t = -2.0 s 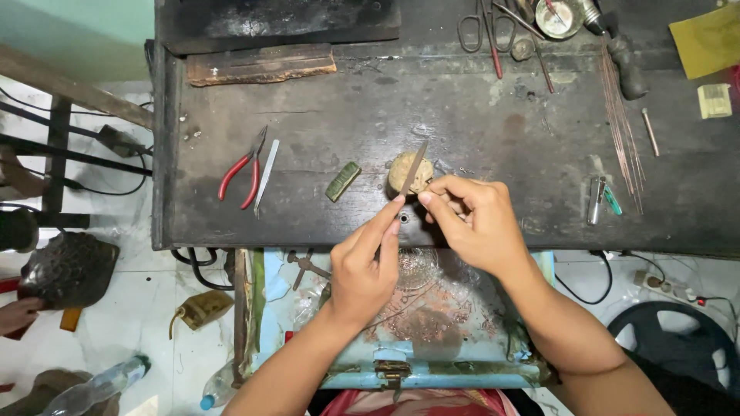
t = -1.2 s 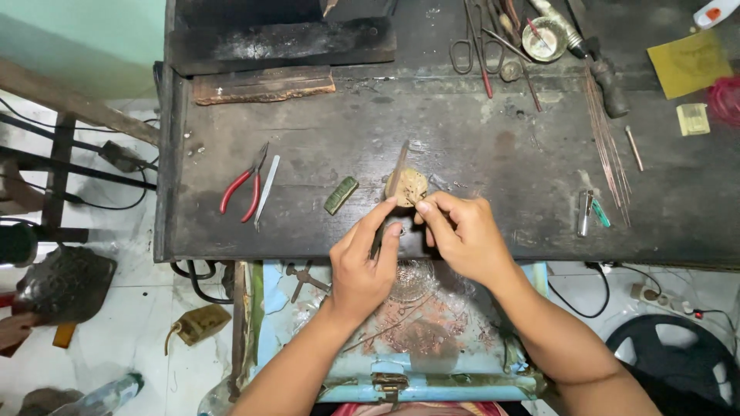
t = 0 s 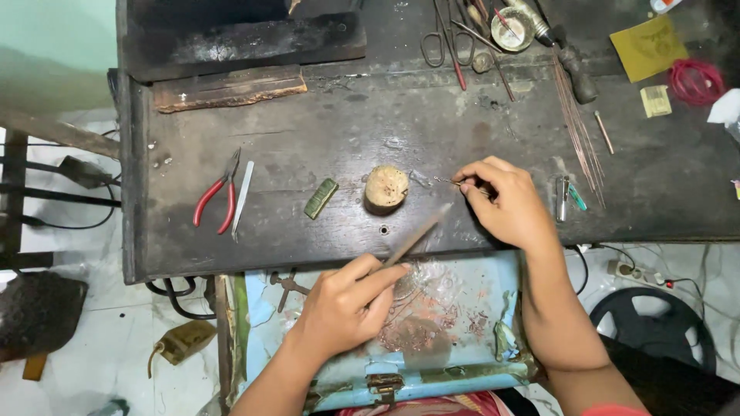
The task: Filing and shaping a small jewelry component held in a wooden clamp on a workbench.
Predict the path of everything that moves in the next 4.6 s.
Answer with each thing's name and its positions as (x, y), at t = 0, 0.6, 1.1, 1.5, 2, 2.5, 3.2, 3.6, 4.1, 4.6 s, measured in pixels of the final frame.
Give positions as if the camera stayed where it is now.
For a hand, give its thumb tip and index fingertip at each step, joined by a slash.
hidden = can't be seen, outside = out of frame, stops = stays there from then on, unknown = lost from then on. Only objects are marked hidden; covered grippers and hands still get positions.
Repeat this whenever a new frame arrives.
flat metal hand file: (405, 246) (365, 217) (364, 210) (364, 211) (363, 212) (362, 214) (356, 209) stops
small metal pin with jewelry piece: (458, 183) (450, 182) (449, 181) (451, 181) (449, 181) (436, 198) (383, 247) (384, 250) (383, 244) (389, 214)
left hand: (382, 280)/(403, 269) (364, 257)/(384, 249) (367, 250)/(384, 243) (370, 249)/(383, 242) (371, 253)/(380, 244) (379, 254)/(384, 247) (377, 248)/(379, 248) (377, 249)/(379, 249) (374, 247)/(377, 240) (355, 243)/(362, 216)
right hand: (468, 184)/(455, 183) (461, 188)/(453, 180) (458, 189)/(451, 178) (458, 186)/(451, 177) (462, 186)/(448, 180) (446, 201)/(435, 192) (396, 252)/(386, 247) (397, 250)/(391, 249) (395, 242)/(387, 240) (401, 217)/(391, 212)

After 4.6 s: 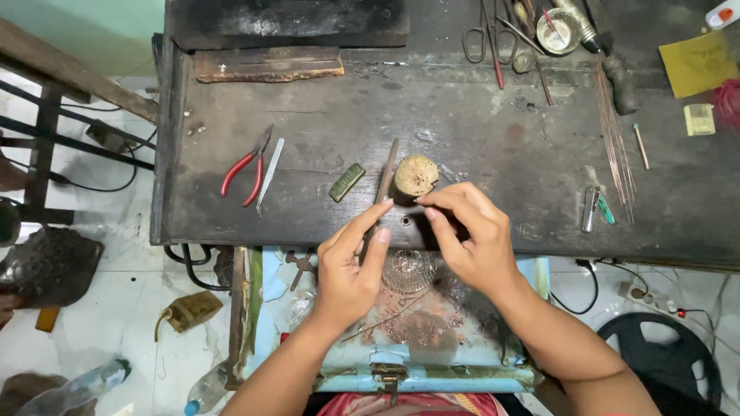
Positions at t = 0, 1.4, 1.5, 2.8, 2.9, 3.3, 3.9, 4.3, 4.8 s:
flat metal hand file: (384, 190) (405, 208) (408, 204) (403, 209) (408, 198) (412, 200) (415, 190) (404, 177) (396, 187)
small metal pin with jewelry piece: (417, 203) (420, 196) (421, 195) (421, 198) (422, 198) (421, 196) (423, 194) (425, 191) (410, 225)
left hand: (381, 228)/(391, 202) (389, 241)/(402, 217) (394, 229)/(407, 204) (390, 232)/(404, 209) (394, 225)/(409, 202) (397, 232)/(411, 210) (401, 222)/(418, 195) (394, 208)/(406, 182) (407, 229)/(414, 216)
right hand: (429, 208)/(419, 201) (431, 196)/(422, 196) (432, 196)/(423, 196) (430, 197)/(431, 203) (430, 197)/(432, 203) (431, 197)/(432, 206) (431, 193)/(432, 208) (431, 191)/(432, 210) (420, 218)/(421, 235)

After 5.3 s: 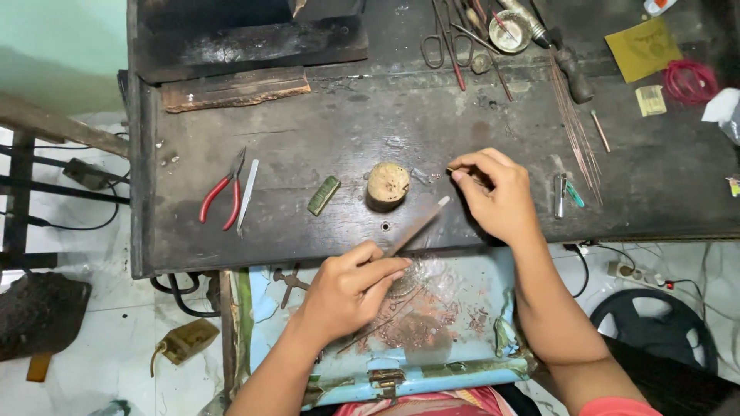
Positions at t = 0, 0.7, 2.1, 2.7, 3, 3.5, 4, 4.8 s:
flat metal hand file: (402, 240) (359, 203) (360, 215) (360, 208) (362, 207) (355, 205) (376, 215) (379, 210)
small metal pin with jewelry piece: (451, 170) (444, 176) (387, 249) (387, 247) (386, 242) (391, 224) (389, 203) (392, 199)
left hand: (397, 270)/(406, 268) (367, 241)/(379, 231) (377, 249)/(381, 248) (379, 252)/(380, 243) (377, 249)/(382, 239) (365, 244)/(360, 211) (365, 243)/(372, 216) (375, 238)/(380, 212)
right hand: (454, 173)/(453, 167) (450, 183)/(445, 175) (400, 244)/(388, 247) (397, 245)/(394, 242) (395, 242)/(395, 239) (399, 223)/(394, 221) (398, 202)/(391, 200) (401, 200)/(393, 195)

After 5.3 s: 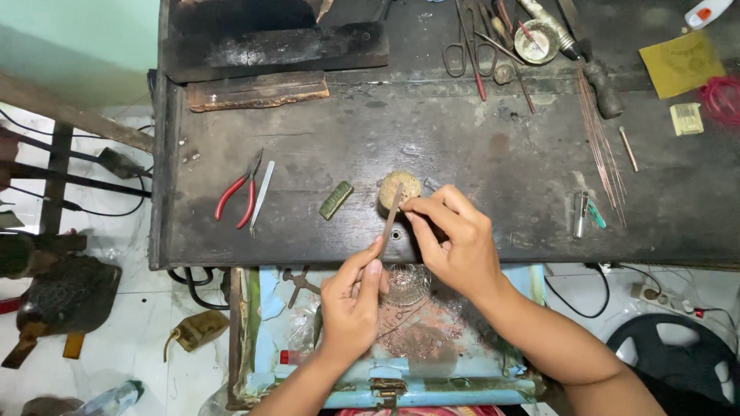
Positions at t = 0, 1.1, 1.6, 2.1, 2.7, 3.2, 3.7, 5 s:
flat metal hand file: (386, 231) (384, 235) (369, 226) (383, 230) (384, 227) (384, 226) (383, 224) (385, 220)
left hand: (378, 267)/(383, 240) (372, 267)/(382, 245) (357, 254)/(368, 229) (367, 257)/(381, 235) (370, 256)/(382, 235) (370, 256)/(381, 234) (372, 252)/(382, 231) (378, 249)/(387, 229)

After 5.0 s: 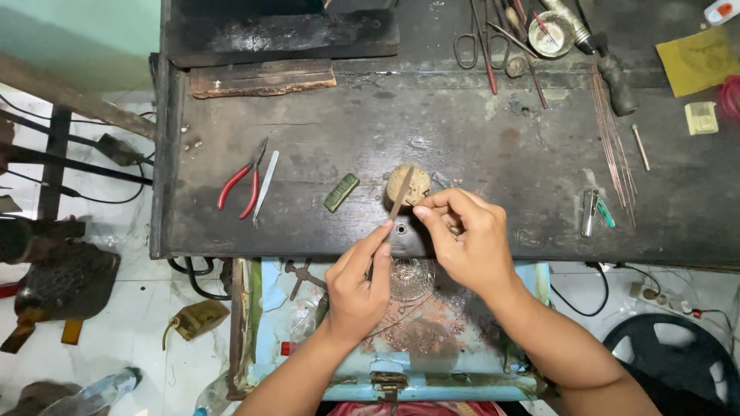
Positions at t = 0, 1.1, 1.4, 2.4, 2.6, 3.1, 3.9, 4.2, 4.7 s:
flat metal hand file: (393, 213) (374, 217) (379, 222) (395, 242) (392, 240) (375, 230) (359, 217) stops
small metal pin with jewelry piece: (413, 208) (411, 235) (400, 255) (464, 179) (465, 181) (439, 214) (383, 260) stops
left hand: (385, 243)/(395, 222) (390, 253)/(384, 235) (395, 258)/(396, 247) (402, 278)/(406, 265) (402, 276)/(405, 264) (392, 270)/(393, 260) (376, 260)/(376, 256) stops
right hand: (422, 205)/(421, 209) (421, 228)/(423, 251) (412, 245)/(418, 263) (471, 184)/(464, 176) (473, 186)/(465, 178) (445, 214)/(443, 214) (391, 261)/(390, 259) stops

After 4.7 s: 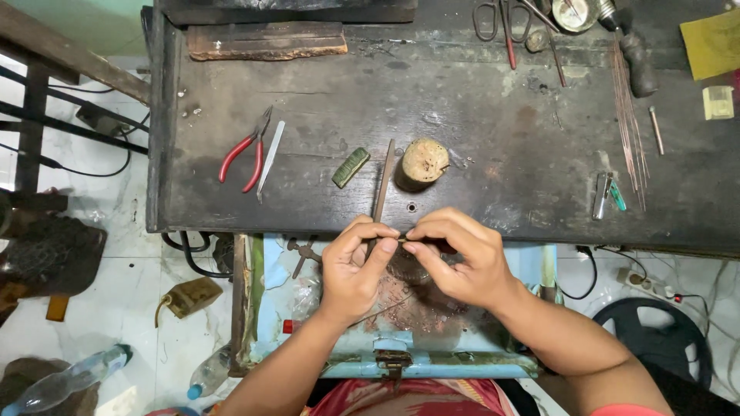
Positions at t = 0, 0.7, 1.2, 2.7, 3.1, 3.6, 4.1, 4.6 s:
flat metal hand file: (382, 194) (384, 203) (381, 206) (408, 207) (413, 201) (418, 187) stops
small metal pin with jewelry piece: (402, 239) (402, 238) (399, 240) (430, 180) stops
left hand: (393, 237)/(397, 234) (394, 237)/(394, 233) (395, 240)/(397, 233) (396, 242)/(403, 211) (399, 239)/(413, 208) (407, 209)/(422, 182) (405, 214)/(419, 185) (404, 214)/(419, 188)
right hand: (409, 241)/(409, 239) (408, 239)/(408, 237) (411, 236)/(405, 243) (440, 181)/(432, 175) (441, 178)/(435, 177) (438, 184)/(435, 183) stops

